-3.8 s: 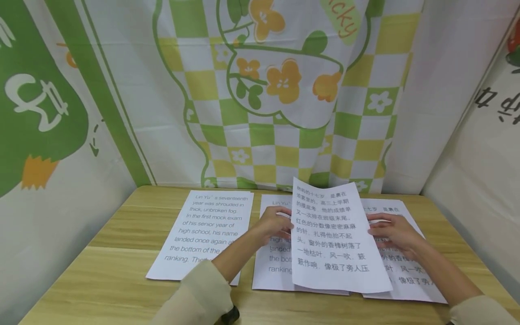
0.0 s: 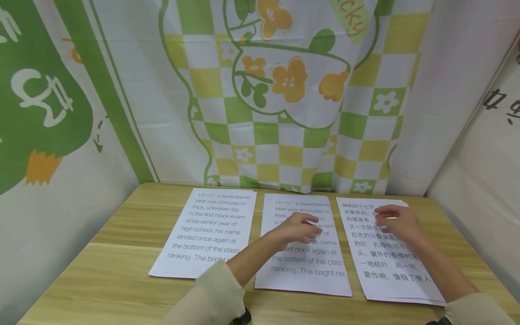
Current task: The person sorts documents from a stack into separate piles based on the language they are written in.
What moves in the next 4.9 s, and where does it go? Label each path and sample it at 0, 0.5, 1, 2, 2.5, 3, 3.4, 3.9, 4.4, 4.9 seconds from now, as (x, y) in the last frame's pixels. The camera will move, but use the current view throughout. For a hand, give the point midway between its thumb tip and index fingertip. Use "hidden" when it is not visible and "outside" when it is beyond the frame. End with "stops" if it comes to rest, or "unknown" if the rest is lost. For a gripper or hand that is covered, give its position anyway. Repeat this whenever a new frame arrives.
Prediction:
left hand: (313, 225) (291, 218) (267, 214) (255, 214) (256, 216) stops
right hand: (366, 214) (343, 221) (336, 224) (335, 227) (337, 226) (328, 227) stops

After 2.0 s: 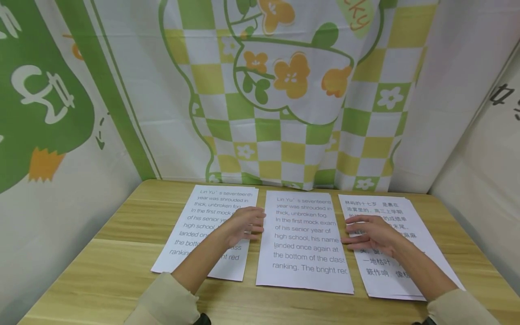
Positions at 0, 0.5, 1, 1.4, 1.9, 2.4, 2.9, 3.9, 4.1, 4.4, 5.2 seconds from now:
white sheet with English text: (302, 236) (302, 236) (302, 237) (302, 236) (302, 233) (301, 234) (301, 235) (273, 227) (264, 226) (254, 226) (234, 227)
left hand: (257, 211) (258, 213) (258, 213) (259, 213) (259, 212) (258, 215) (258, 216) (234, 205) (225, 206) (214, 208) (194, 208)
right hand: (337, 224) (339, 223) (330, 224) (328, 225) (327, 224) (328, 226) (326, 224) (301, 213) (292, 212) (283, 213) (265, 214)

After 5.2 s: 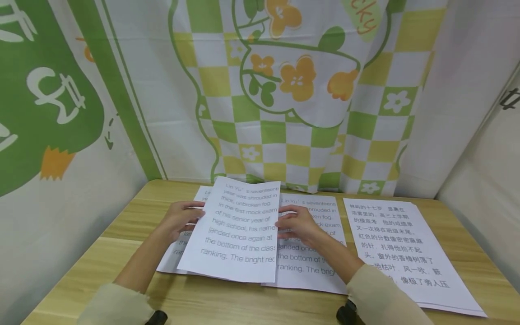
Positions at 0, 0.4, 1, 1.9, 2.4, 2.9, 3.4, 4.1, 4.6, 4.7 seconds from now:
white sheet with English text: (238, 228) (227, 229) (218, 229) stops
left hand: (199, 208) (189, 208) (181, 210) (179, 209) (181, 210) (188, 209) (215, 213) (240, 222) (247, 221) (249, 221)
right hand: (269, 216) (257, 217) (249, 219) (250, 221) (250, 220) (255, 219) (281, 220) (320, 219) (342, 218) (343, 219)

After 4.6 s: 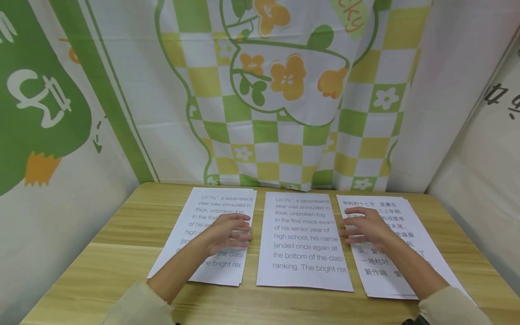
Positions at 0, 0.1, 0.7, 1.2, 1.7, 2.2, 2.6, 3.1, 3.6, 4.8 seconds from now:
left hand: (242, 221) (243, 221) (247, 220) (247, 220) (248, 220) (249, 219) (251, 221) stops
right hand: (335, 215) (336, 216) (336, 219) (336, 219) (336, 220) (338, 220) (337, 221) (337, 221) (333, 219) (326, 227)

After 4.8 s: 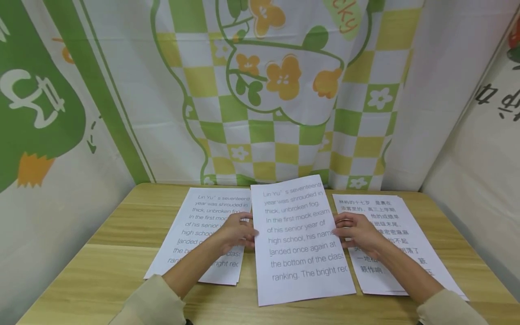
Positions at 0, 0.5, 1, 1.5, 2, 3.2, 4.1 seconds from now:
white sheet with English text: (296, 237) (294, 238) (281, 233) (265, 231) (251, 231) (214, 231) (210, 235)
left hand: (251, 224) (249, 223) (235, 215) (220, 212) (208, 211) (175, 209) (169, 209)
right hand: (322, 226) (319, 225) (309, 219) (293, 216) (280, 216) (246, 221) (245, 222)

